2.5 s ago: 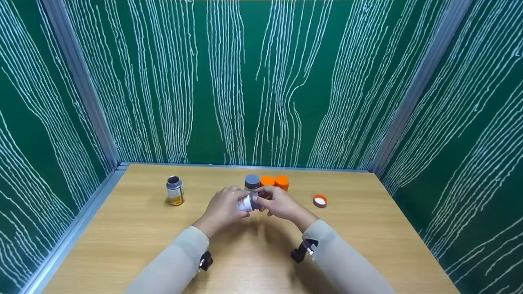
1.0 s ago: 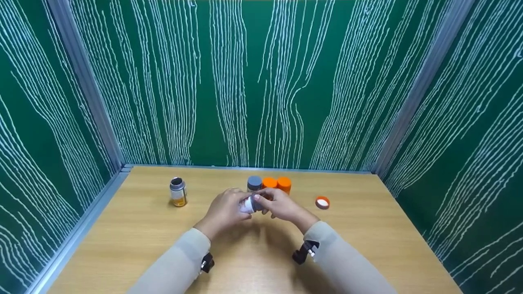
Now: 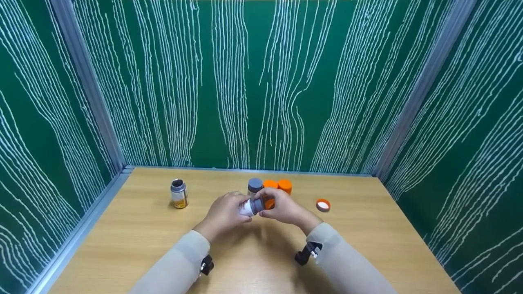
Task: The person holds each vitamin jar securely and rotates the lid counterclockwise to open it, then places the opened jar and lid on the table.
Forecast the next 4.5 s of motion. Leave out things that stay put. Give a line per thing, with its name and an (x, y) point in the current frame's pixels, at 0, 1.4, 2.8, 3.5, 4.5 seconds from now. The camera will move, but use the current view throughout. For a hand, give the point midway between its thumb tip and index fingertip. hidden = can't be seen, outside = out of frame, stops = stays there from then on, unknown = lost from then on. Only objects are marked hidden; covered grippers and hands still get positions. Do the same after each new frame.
silver vitamin jar with white and orange label: (247, 208) (204, 201) (185, 193) stops
gray lid with orange rim and white liner: (258, 204) (299, 193) (331, 208) stops
silver vitamin jar with white and orange label: (179, 194) (179, 194) (170, 186) stops
left hand: (263, 208) (214, 196) (196, 195) (224, 190) (254, 188)
right hand: (267, 205) (308, 189) (341, 211) (337, 196) (293, 171)

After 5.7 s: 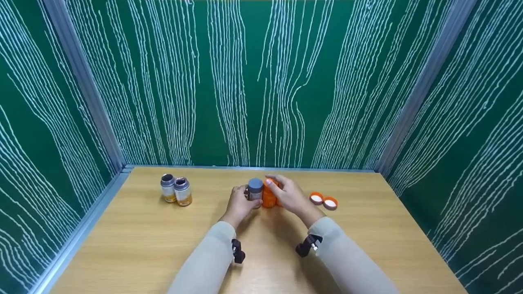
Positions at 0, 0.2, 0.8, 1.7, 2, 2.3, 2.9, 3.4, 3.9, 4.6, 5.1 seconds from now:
silver vitamin jar with white and orange label: (255, 197) (255, 197) (245, 195) (242, 196) (245, 197) stops
gray jar lid: (255, 185) (255, 185) (254, 188) (253, 192) (257, 194) stops
left hand: (266, 192) (265, 192) (260, 193) (257, 195) (260, 196) (261, 197) (261, 199) (263, 202) (263, 202) (263, 204) (260, 201)
right hand: (276, 177) (275, 177) (275, 180) (268, 182) (265, 184) (263, 186) (264, 191) (265, 193) stops

